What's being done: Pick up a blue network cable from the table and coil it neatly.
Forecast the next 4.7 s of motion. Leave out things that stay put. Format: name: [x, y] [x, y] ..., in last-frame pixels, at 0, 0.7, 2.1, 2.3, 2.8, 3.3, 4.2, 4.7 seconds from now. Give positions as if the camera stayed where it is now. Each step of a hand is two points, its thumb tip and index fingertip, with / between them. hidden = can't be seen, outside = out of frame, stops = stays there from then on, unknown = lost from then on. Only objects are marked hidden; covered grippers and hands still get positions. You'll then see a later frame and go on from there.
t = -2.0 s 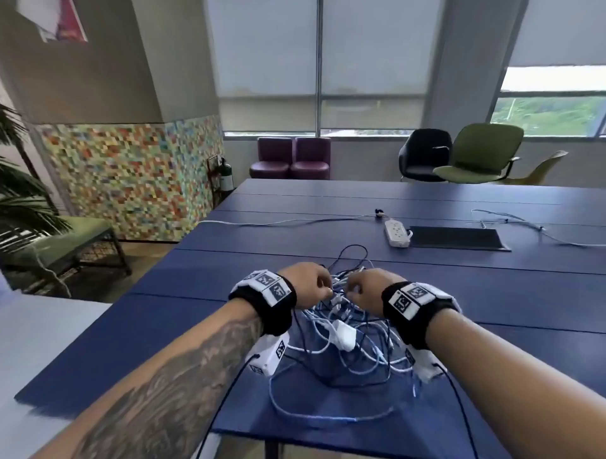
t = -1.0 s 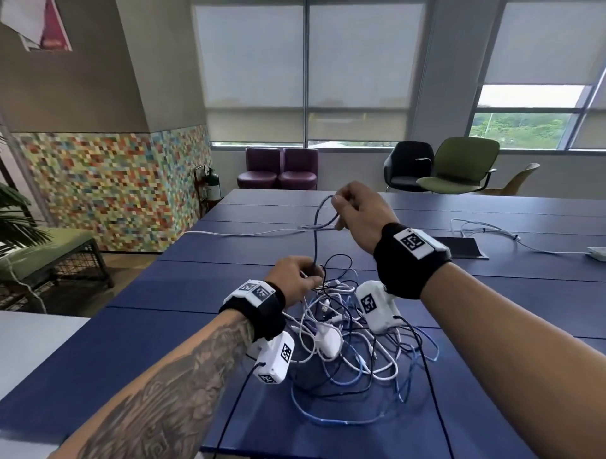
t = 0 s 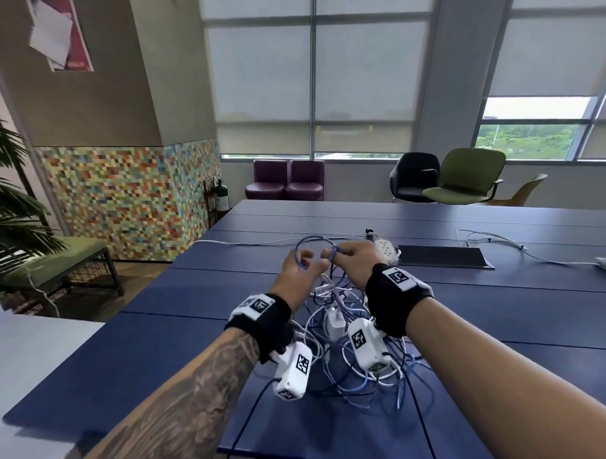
blue network cable: [316, 248] [334, 250] [333, 299] [341, 288] [344, 246] [361, 229] [344, 212] [362, 211]
left hand: [328, 258]/[314, 256] [314, 276]/[320, 286] [293, 266]/[303, 269] [282, 279]/[291, 285] [320, 243]/[327, 270] [328, 271]/[328, 283] [330, 276]/[311, 260] [320, 252]/[324, 259]
right hand: [323, 249]/[326, 262] [334, 251]/[332, 260] [327, 306]/[337, 300] [330, 269]/[343, 284] [352, 200]/[360, 225] [335, 221]/[350, 242] [351, 183]/[350, 210] [346, 191]/[340, 210]

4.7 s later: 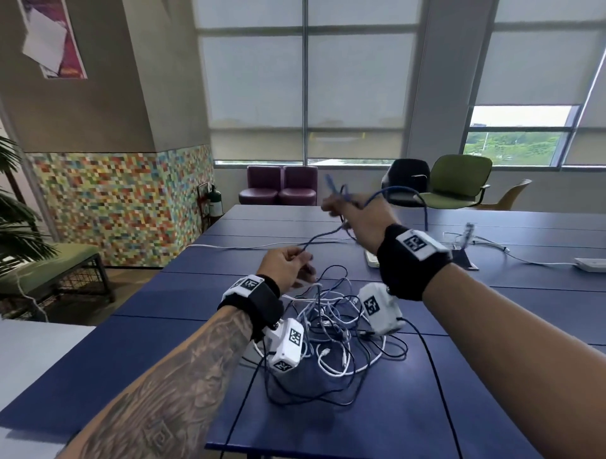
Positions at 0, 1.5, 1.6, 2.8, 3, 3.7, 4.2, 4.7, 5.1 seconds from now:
blue network cable: [347, 213] [335, 254] [330, 258] [281, 446] outside outside outside outside outside
left hand: [307, 253]/[311, 260] [296, 245]/[310, 262] [297, 246]/[311, 263] [215, 364]/[236, 413] [197, 438]/outside outside outside outside outside
right hand: [330, 194]/[325, 212] [318, 265]/[321, 268] [313, 268]/[319, 275] [266, 416]/outside outside outside outside outside outside

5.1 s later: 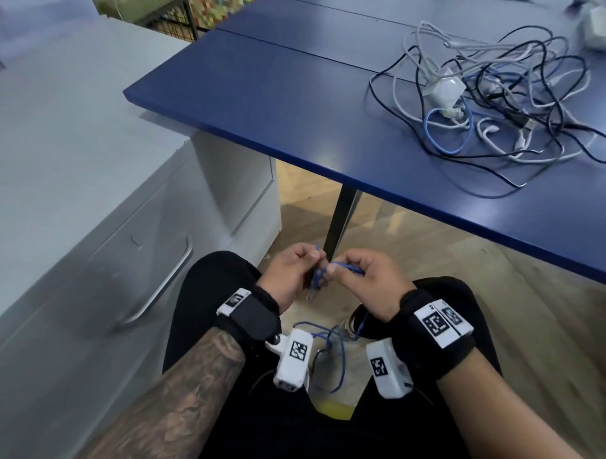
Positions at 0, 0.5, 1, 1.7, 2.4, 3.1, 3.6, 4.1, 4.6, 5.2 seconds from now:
blue network cable: [322, 276] [319, 246] [303, 270] [320, 255] [296, 263] [339, 265] [332, 278] [317, 261] [288, 240] [314, 261]
left hand: [316, 252]/[319, 258] [304, 236]/[318, 239] [297, 235]/[305, 231] [309, 238]/[315, 250] [295, 239]/[305, 240] [305, 246]/[312, 258] [310, 243]/[317, 256] [315, 247]/[326, 264] [274, 224]/[292, 216] [312, 250]/[322, 254]
right hand: [327, 269]/[329, 277] [335, 259]/[328, 269] [310, 289]/[317, 301] [327, 248]/[319, 247] [301, 289]/[311, 294] [364, 232]/[365, 240] [332, 255]/[335, 257] [333, 238]/[327, 237] [332, 270]/[327, 277] [325, 270]/[325, 271]

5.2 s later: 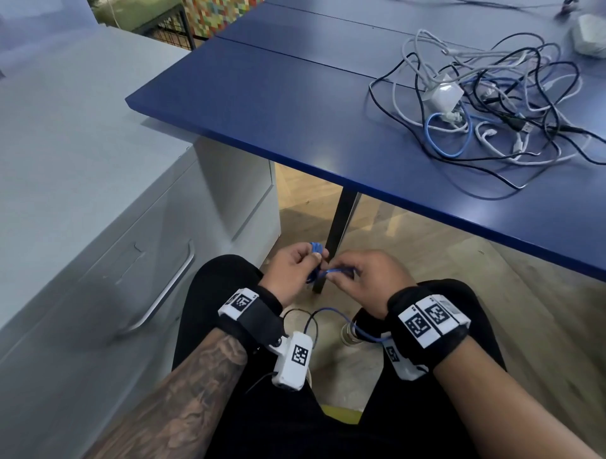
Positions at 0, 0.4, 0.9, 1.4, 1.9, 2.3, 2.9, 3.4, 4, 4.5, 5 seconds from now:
blue network cable: [318, 265] [318, 262] [283, 246] [319, 256] [319, 255] [313, 253] [299, 250] [324, 267] [285, 246] [300, 251] [319, 263]
left hand: [315, 254]/[325, 257] [317, 253]/[330, 266] [273, 223]/[283, 220] [321, 249]/[326, 260] [319, 261]/[319, 268] [298, 237]/[317, 238] [300, 242]/[306, 236] [326, 253]/[336, 268] [275, 226]/[288, 224] [281, 219]/[283, 240] [306, 229]/[303, 254]
right hand: [330, 273]/[329, 275] [335, 249]/[327, 249] [300, 293]/[302, 303] [324, 267]/[317, 252] [334, 249]/[332, 252] [329, 251]/[318, 264] [312, 287]/[317, 297] [341, 244]/[334, 238] [302, 287]/[310, 309] [322, 293]/[327, 302] [331, 263]/[329, 274]

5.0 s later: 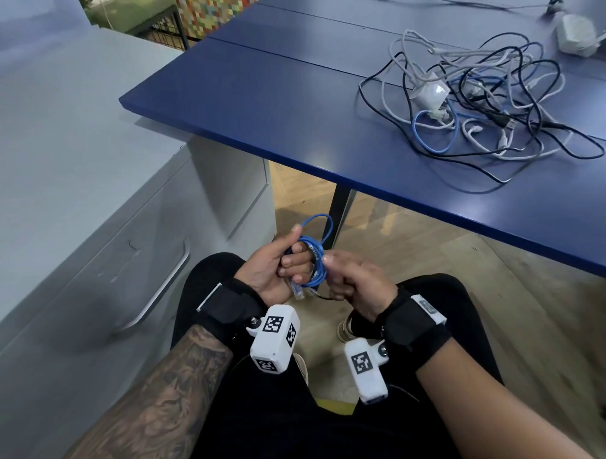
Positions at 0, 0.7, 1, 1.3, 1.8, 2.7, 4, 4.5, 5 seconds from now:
blue network cable: [312, 257] [270, 232] [278, 236] [304, 252] [317, 259] [319, 262] [320, 262] [320, 265] [316, 263]
left hand: [299, 225]/[295, 249] [247, 203]/[251, 222] [258, 208]/[260, 227] [287, 221]/[289, 244] [301, 230]/[301, 252] [305, 233]/[304, 255] [309, 235]/[309, 255] [320, 248]/[319, 254] [319, 249]/[316, 258]
right hand: [323, 257]/[321, 268] [337, 261]/[330, 272] [333, 275]/[333, 277] [341, 246]/[345, 248] [358, 249]/[365, 255] [368, 227]/[373, 233] [328, 235]/[320, 243] [328, 228]/[316, 237] [339, 230]/[336, 225]

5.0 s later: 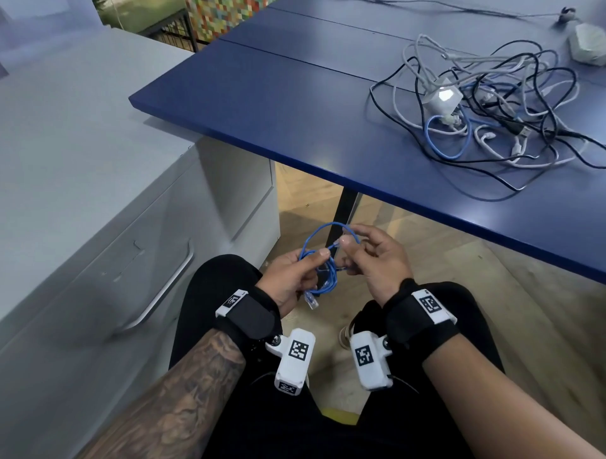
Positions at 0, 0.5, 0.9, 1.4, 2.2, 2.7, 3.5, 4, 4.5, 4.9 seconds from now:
blue network cable: [322, 268] [318, 264] [315, 271] [312, 266] [312, 263] [316, 271] [309, 259] stops
left hand: [325, 253]/[322, 262] [310, 238]/[299, 258] [308, 242]/[295, 264] [304, 239]/[293, 259] [297, 234]/[289, 260] [305, 238]/[296, 264] [292, 231]/[292, 257] [297, 234]/[292, 260] stops
right hand: [347, 234]/[344, 229] [375, 226]/[370, 229] [345, 259]/[329, 247] [367, 230]/[368, 235] [348, 260]/[350, 264] [343, 261]/[341, 258] [320, 244]/[319, 239] [328, 249]/[323, 246] [335, 265]/[325, 251] [359, 242]/[360, 243]

